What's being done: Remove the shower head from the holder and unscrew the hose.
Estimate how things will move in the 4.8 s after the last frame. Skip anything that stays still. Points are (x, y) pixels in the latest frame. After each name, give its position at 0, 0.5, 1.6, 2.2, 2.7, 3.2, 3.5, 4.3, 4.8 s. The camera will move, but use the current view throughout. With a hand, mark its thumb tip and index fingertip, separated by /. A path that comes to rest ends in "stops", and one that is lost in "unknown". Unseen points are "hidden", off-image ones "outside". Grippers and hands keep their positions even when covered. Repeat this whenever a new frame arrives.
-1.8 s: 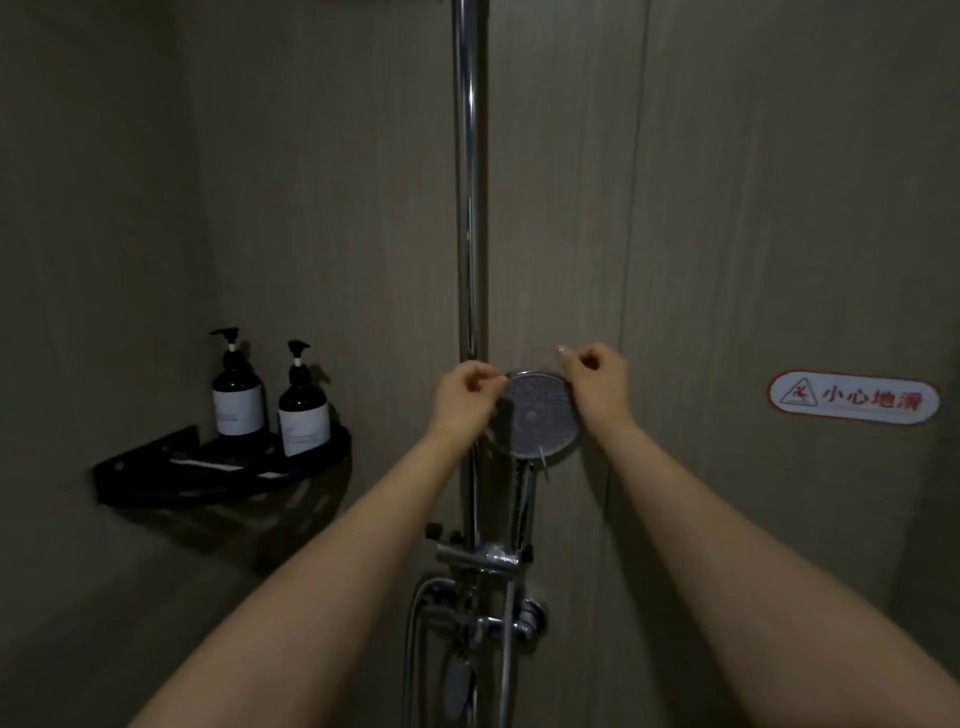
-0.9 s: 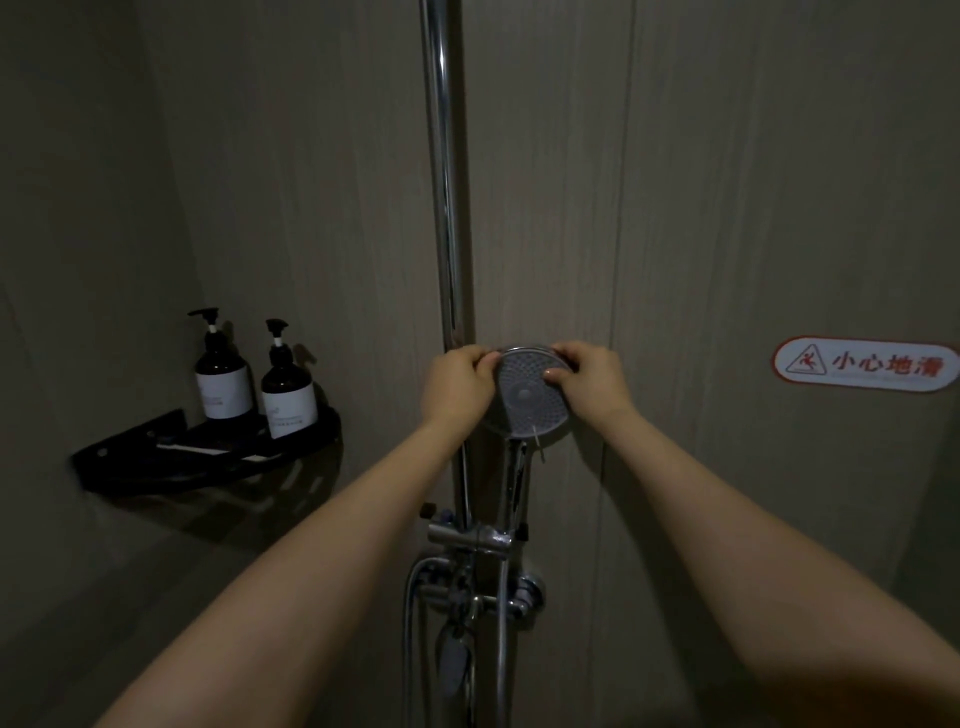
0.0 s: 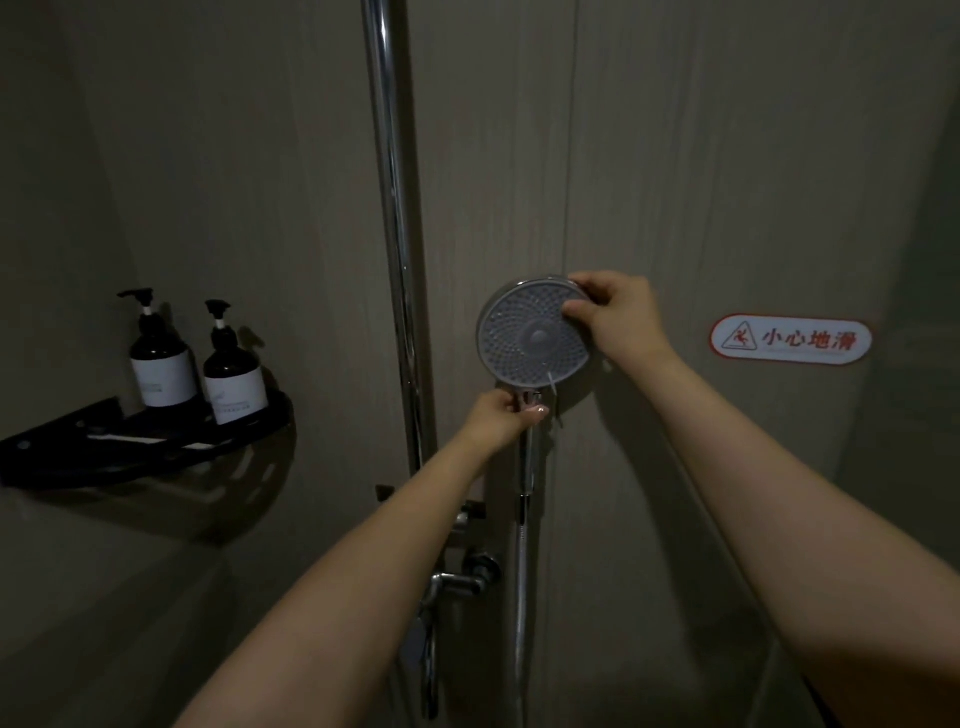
round chrome shower head: (534, 350) (352, 310) outside outside outside outside outside outside outside
flexible metal shower hose: (522, 623) (409, 650) outside (177, 724) (164, 722) (169, 716) (175, 717) (166, 727) (170, 724)
left hand: (543, 410)/(534, 405) (375, 376)/(385, 376) outside outside outside outside outside outside outside
right hand: (564, 304)/(564, 277) (420, 308)/(415, 301) outside (12, 605)/outside (43, 575)/outside (21, 588)/outside (45, 552)/outside (33, 552)/outside (36, 561)/outside

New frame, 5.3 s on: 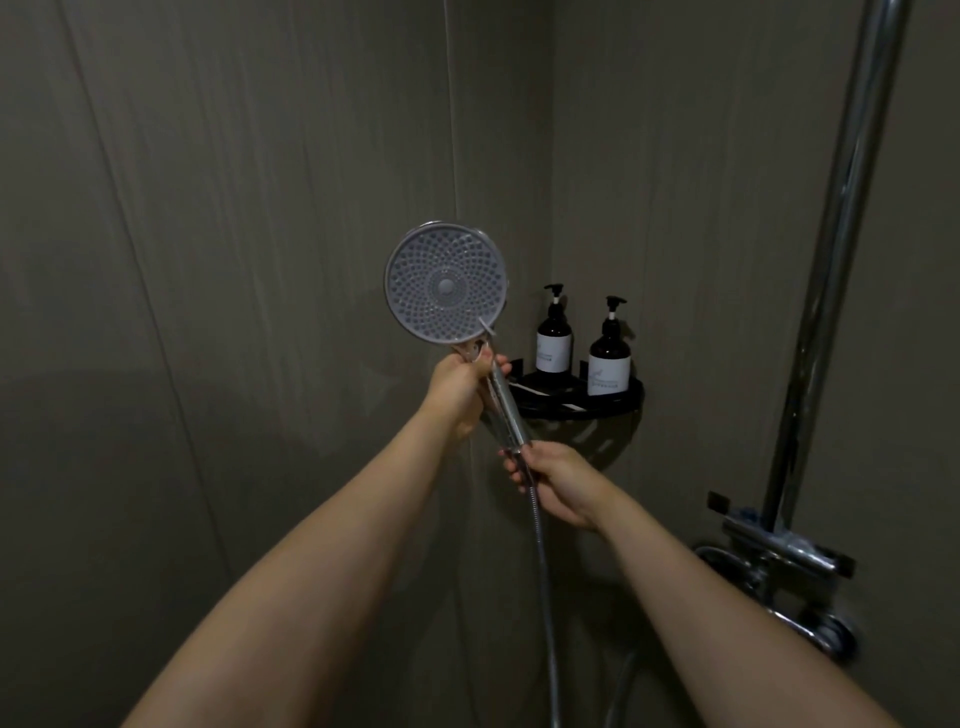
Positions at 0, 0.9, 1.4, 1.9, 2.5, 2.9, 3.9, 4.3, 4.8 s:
flexible metal shower hose: (546, 594) (553, 602) (553, 602) (550, 604) (554, 615) (552, 610) (555, 610) (558, 609) (578, 619)
right hand: (517, 450)/(503, 454) (508, 451)/(500, 457) (504, 445)/(498, 455) (506, 455)/(499, 459) (515, 459)/(506, 466) (526, 453)/(506, 462) (523, 452)/(510, 457) (525, 448)/(513, 454) (520, 467)/(526, 464)

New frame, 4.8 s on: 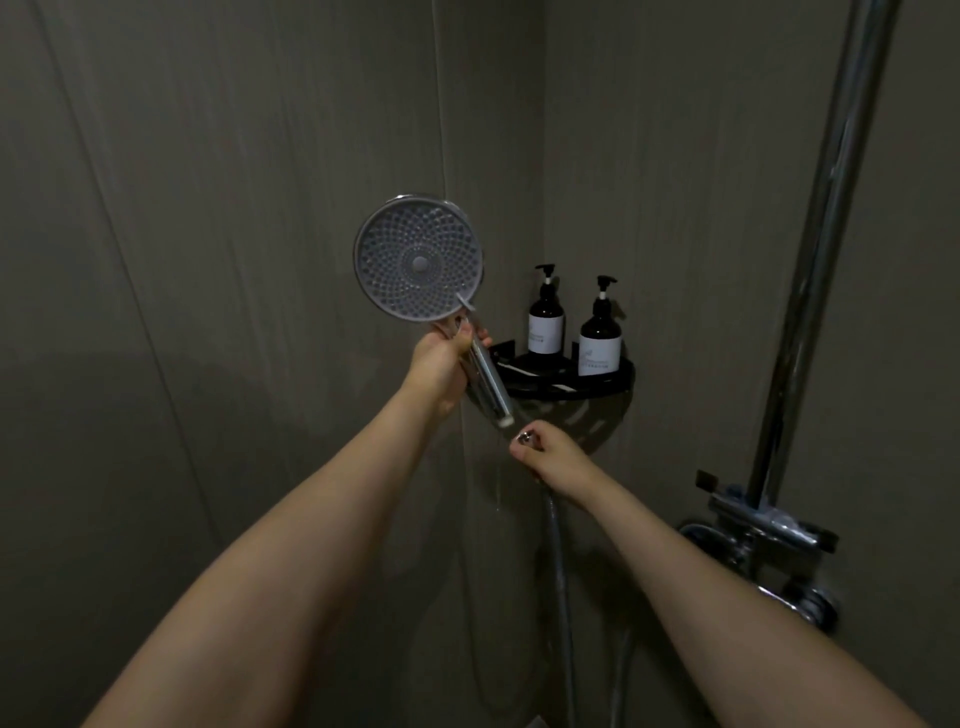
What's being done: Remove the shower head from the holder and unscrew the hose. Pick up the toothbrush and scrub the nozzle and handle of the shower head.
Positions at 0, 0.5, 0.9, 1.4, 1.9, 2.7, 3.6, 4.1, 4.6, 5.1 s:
round chrome shower head: (427, 279) (439, 289) (433, 297) (431, 296) (467, 313) (668, 399) (698, 391) (691, 395) stops
flexible metal shower hose: (562, 593) (602, 586) (598, 582) (570, 581) (583, 575) (709, 639) (813, 687) (767, 670) (794, 682) (768, 680)
left hand: (468, 325)/(476, 324) (468, 337)/(477, 339) (464, 342)/(473, 343) (466, 343)/(474, 344) (497, 361)/(508, 360) (687, 452)/(701, 453) (712, 444)/(722, 442) (704, 448)/(714, 448) stops
right hand: (506, 446)/(513, 443) (506, 441)/(515, 439) (507, 436)/(515, 428) (530, 433)/(527, 413) (552, 441)/(545, 422) (743, 481)/(737, 459) (809, 502)/(820, 484) (805, 520)/(806, 529) (805, 528)/(811, 543) (802, 528)/(797, 532)

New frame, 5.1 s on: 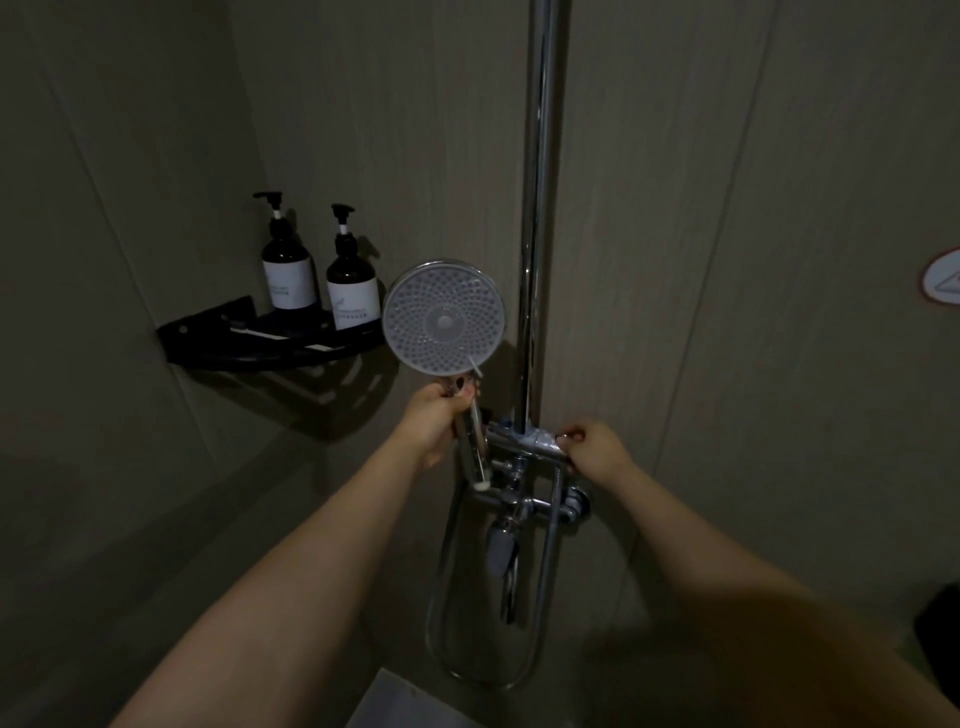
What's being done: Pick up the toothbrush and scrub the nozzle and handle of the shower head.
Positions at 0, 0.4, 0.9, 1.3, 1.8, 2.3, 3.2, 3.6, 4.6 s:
round chrome shower head: (449, 339) (370, 310) (42, 306) outside (24, 331) (164, 334) (179, 340) (166, 331) (190, 334)
flexible metal shower hose: (546, 585) (441, 560) stops
white toothbrush: (261, 335) (261, 335) (261, 335) (268, 334) (203, 261) (183, 277) (246, 278) (214, 328) (222, 350)
left hand: (471, 392)/(479, 387) (401, 363)/(409, 357) (122, 359)/(134, 355) (24, 381)/(37, 376) (87, 388)/(95, 383) (180, 391)/(184, 401) (184, 391)/(184, 409) (175, 387)/(177, 405) (199, 391)/(199, 408)
right hand: (559, 441)/(557, 444) (486, 367)/(489, 379) (263, 313)/(274, 319) (295, 330)/(318, 326) (245, 285)/(245, 278) (227, 288)/(252, 316) (282, 292)/(301, 338) (255, 335)/(276, 378) (261, 356)/(289, 395)

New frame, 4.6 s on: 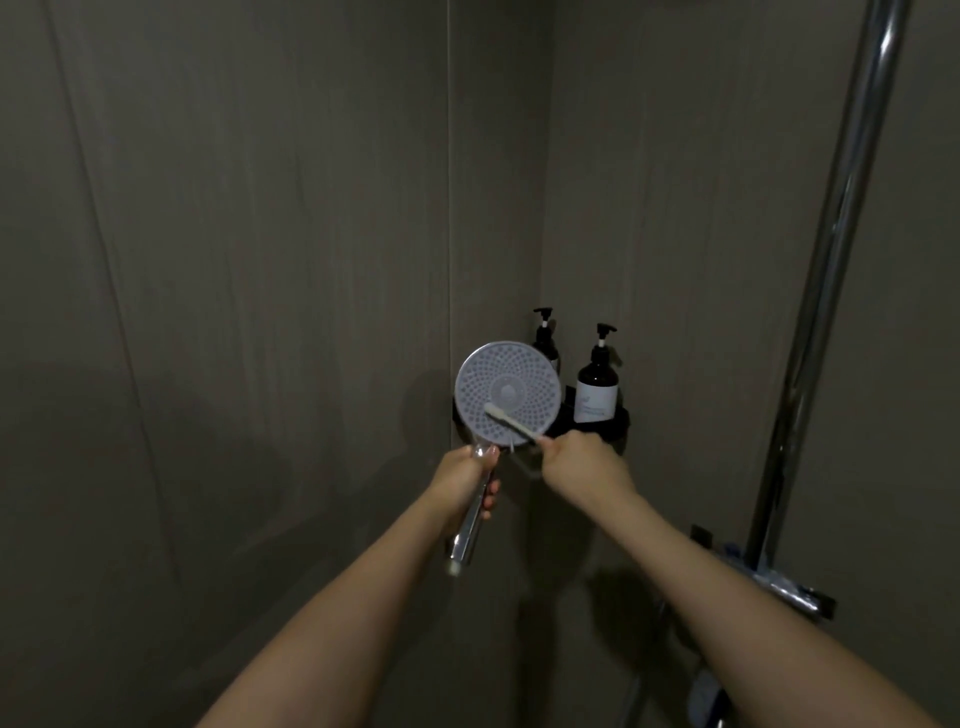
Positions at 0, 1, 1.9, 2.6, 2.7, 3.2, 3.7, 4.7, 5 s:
round chrome shower head: (502, 410) (511, 412) (504, 399) (530, 417) (532, 419) (510, 390) (497, 366) (500, 374) (488, 366)
white toothbrush: (516, 425) (503, 406) (532, 427) (537, 383) (557, 373) (550, 393) (519, 461) (525, 447) (500, 524)
left hand: (497, 451)/(497, 464) (503, 450)/(502, 465) (497, 437)/(499, 453) (515, 451)/(518, 465) (516, 452)/(517, 467) (503, 423)/(509, 444) (475, 401)/(512, 419) (482, 403)/(520, 423) (472, 398)/(510, 421)
right hand: (544, 435)/(556, 470) (536, 424)/(542, 456) (561, 437)/(576, 473) (570, 399)/(570, 426) (579, 391)/(580, 418) (571, 415)/(578, 456) (539, 462)/(580, 486) (546, 454)/(581, 483) (525, 510)/(567, 532)

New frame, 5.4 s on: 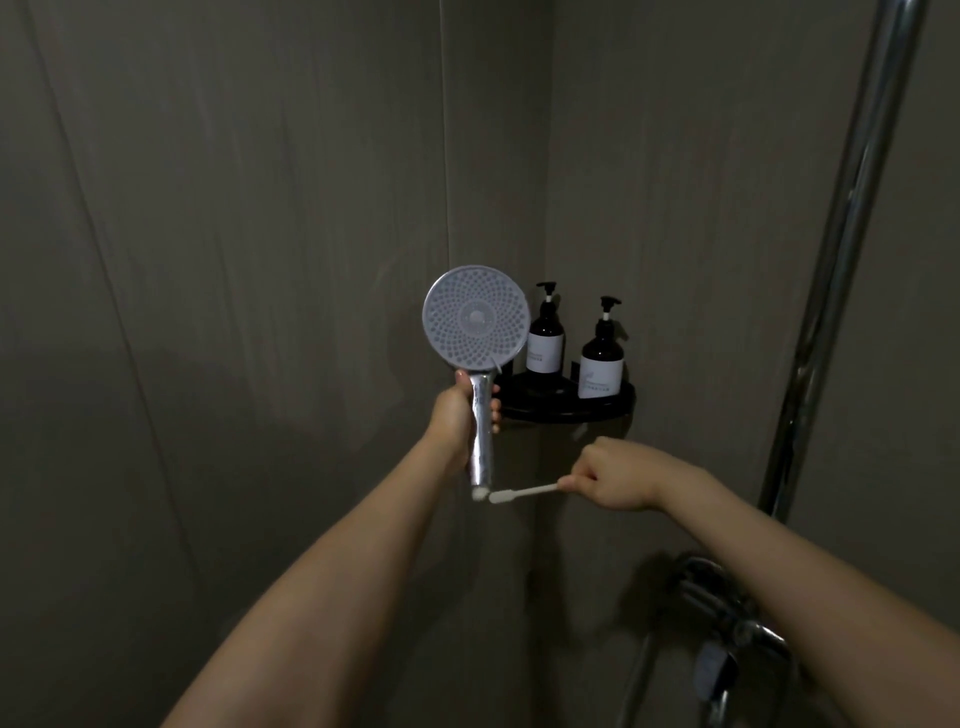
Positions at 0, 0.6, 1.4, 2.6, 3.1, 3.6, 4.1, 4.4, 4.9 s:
round chrome shower head: (477, 336) (476, 352) (544, 470) (595, 692) (598, 691) (600, 694) (600, 712) outside (616, 726)
white toothbrush: (528, 491) (518, 499) (609, 574) (706, 655) (709, 651) (718, 671) outside outside outside
left hand: (461, 369)/(498, 393) (461, 383)/(495, 407) (527, 501)/(560, 526) (577, 725)/outside (582, 722)/outside (581, 725)/outside outside outside outside
right hand: (551, 479)/(596, 501) (541, 481)/(556, 483) (633, 592)/(638, 627) (700, 695)/(699, 721) (706, 686)/(706, 689) (701, 692)/(700, 710) outside outside outside

